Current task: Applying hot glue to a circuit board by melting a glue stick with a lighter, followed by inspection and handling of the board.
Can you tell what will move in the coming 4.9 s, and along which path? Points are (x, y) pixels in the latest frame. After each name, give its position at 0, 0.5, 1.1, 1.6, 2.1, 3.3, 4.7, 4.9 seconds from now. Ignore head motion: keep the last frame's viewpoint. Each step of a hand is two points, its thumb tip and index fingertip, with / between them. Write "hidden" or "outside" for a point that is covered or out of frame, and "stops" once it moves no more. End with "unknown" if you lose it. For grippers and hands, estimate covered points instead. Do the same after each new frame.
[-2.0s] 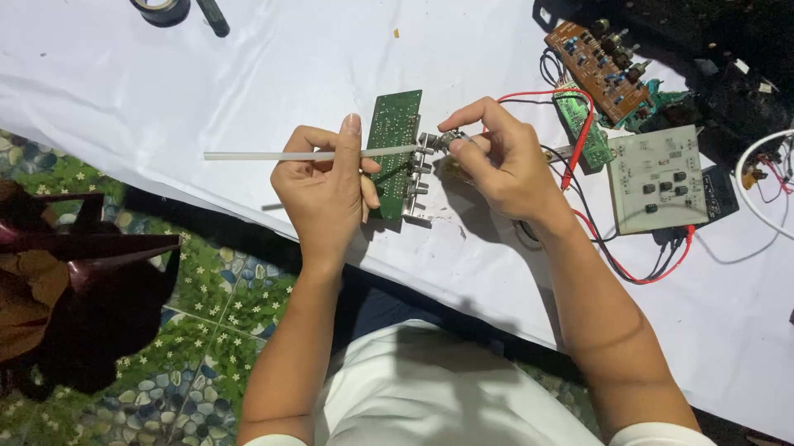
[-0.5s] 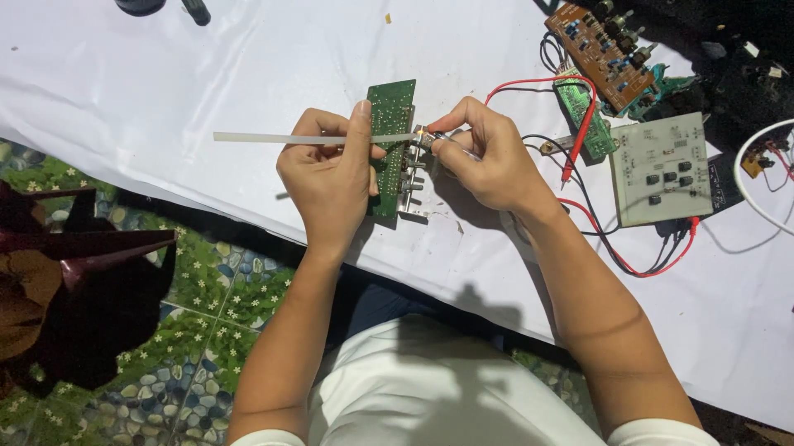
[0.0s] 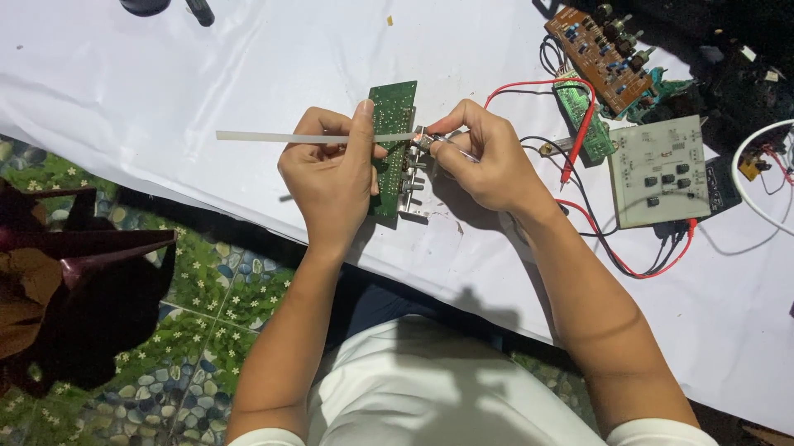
translucent glue stick: (318, 139) (319, 139) (320, 140) (326, 148) stops
left hand: (368, 107)/(365, 136) (369, 109)/(366, 138) (370, 110)/(367, 139) (373, 112)/(371, 143) (380, 112)/(378, 144) (381, 112)/(377, 152) stops

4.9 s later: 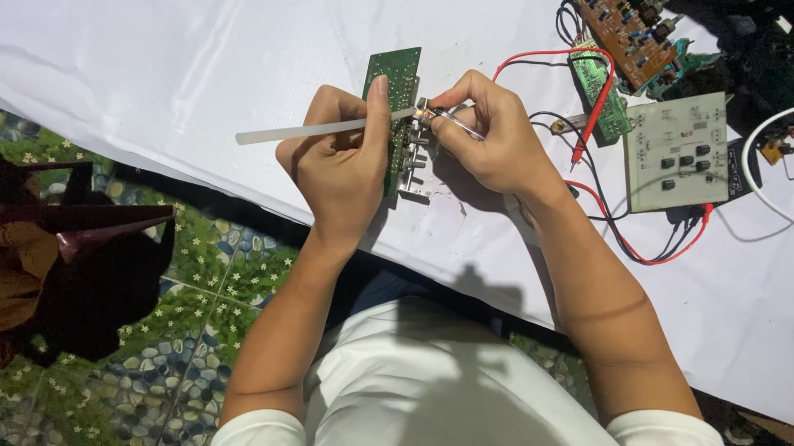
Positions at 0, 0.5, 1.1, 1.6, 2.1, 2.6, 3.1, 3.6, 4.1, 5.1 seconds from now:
translucent glue stick: (328, 129) (326, 129) (328, 130) (329, 130) (327, 130) (327, 131) (342, 137) (410, 152) (457, 114) (499, 66)
blue lighter: (459, 125) (458, 125) (458, 124) (458, 125) (457, 123) (508, 54) (459, 31) stops
green circuit board with knobs: (395, 123) (394, 123) (396, 123) (396, 124) (396, 123) (396, 125) (384, 97) (372, 110) (372, 110) (395, 123)
left hand: (379, 86)/(379, 131) (379, 86)/(379, 131) (383, 89)/(381, 131) (382, 87)/(379, 134) (382, 86)/(379, 132) (382, 88)/(381, 134) (401, 88)/(397, 125) (448, 132)/(425, 131) (456, 108)/(421, 75) (364, 187)/(348, 127)
right hand: (438, 127)/(436, 113) (438, 126)/(436, 112) (438, 127)/(437, 115) (438, 130)/(438, 114) (438, 128)/(447, 114) (503, 75)/(514, 42) (423, 144)/(427, 80) (420, 146)/(423, 128) (451, 111)/(456, 97) (524, 39)/(538, 15)

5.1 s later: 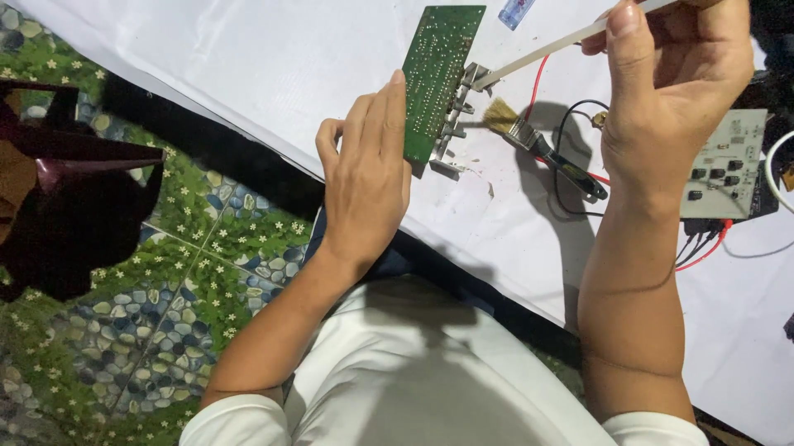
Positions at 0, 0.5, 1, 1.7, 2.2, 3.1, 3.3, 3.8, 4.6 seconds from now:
translucent glue stick: (583, 33) (594, 4) outside outside outside outside stops
green circuit board with knobs: (438, 84) (429, 68) stops
left hand: (389, 151)/(393, 78) (419, 133)/(398, 82) (406, 136)/(396, 88) stops
right hand: (619, 7)/outside outside outside outside outside (494, 13)/outside (500, 7)/outside (503, 0)/outside (506, 2)/outside

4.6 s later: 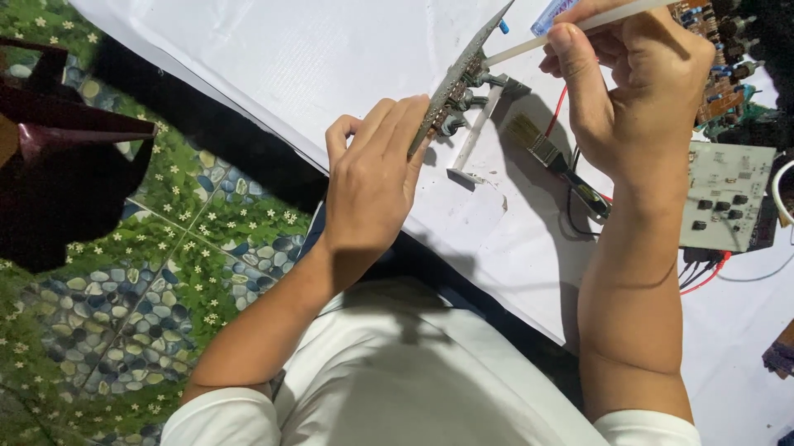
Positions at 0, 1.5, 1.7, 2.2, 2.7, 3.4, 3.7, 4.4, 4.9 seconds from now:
translucent glue stick: (608, 17) (626, 27) (626, 27) (636, 25) (637, 23) (647, 24) (652, 28) (691, 24) outside
right hand: (554, 22)/(564, 18) (555, 41)/(566, 25) (557, 40)/(565, 26) (553, 48)/(560, 35) (552, 49)/(562, 34) (554, 48)/(561, 34) (560, 51)/(565, 35) (686, 10)/(689, 20) outside

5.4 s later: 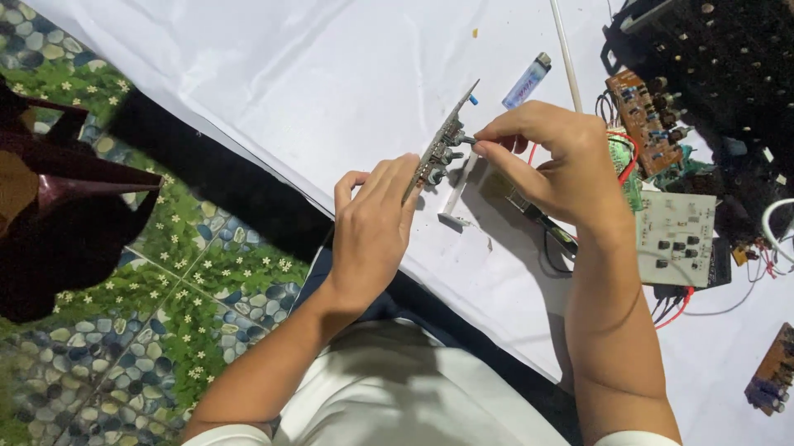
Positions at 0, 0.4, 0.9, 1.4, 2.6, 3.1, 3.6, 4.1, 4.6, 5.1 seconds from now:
green circuit board with knobs: (439, 142) (441, 145) (441, 145) (431, 166) (425, 167) stops
left hand: (418, 194)/(415, 154) (419, 198)/(417, 155) (416, 201)/(416, 153) (406, 203)/(415, 161) (413, 220)/(398, 145) (404, 213)/(412, 158) (401, 210)/(411, 161) (399, 209)/(410, 163) (400, 211)/(409, 165) (407, 209)/(413, 167)
right hand: (481, 150)/(483, 140) (481, 150)/(482, 138) (479, 148)/(482, 133) (471, 178)/(461, 125) (468, 181)/(466, 123) (467, 183)/(463, 131) stops

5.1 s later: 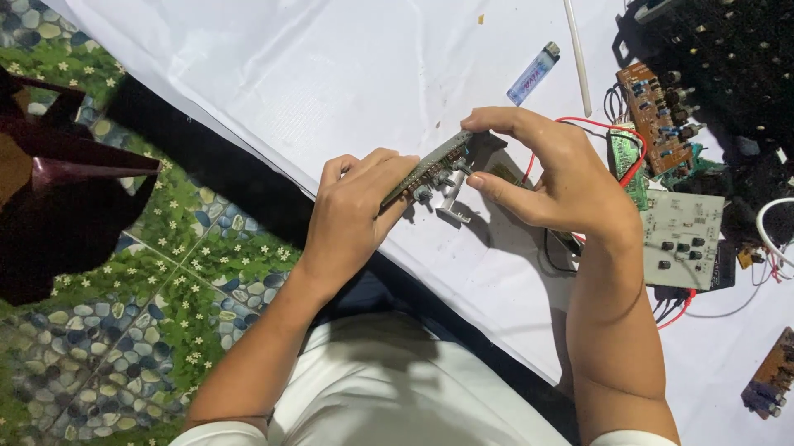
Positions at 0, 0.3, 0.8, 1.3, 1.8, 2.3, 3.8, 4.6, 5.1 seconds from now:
translucent glue stick: (578, 52) (578, 52) (578, 52) (578, 52) (578, 52) (578, 52) (690, 36) (766, 52) (691, 53)
green circuit board with knobs: (428, 167) (426, 169) (426, 167) (426, 168) (427, 167) (432, 162) (439, 175) stops
left hand: (412, 204)/(419, 161) (405, 198)/(414, 145) (405, 195)/(414, 156) (405, 194)/(413, 153) (403, 195)/(413, 154) (398, 192)/(418, 162) (404, 211)/(421, 171) (399, 215)/(420, 176) (394, 219)/(417, 178)
right hand: (476, 185)/(472, 126) (475, 184)/(471, 125) (472, 189)/(469, 126) (469, 188)/(469, 126) (470, 187)/(470, 128) (502, 161)/(515, 88) (682, 65)/(680, 61) (744, 72)/(755, 53) (645, 89)/(647, 67)

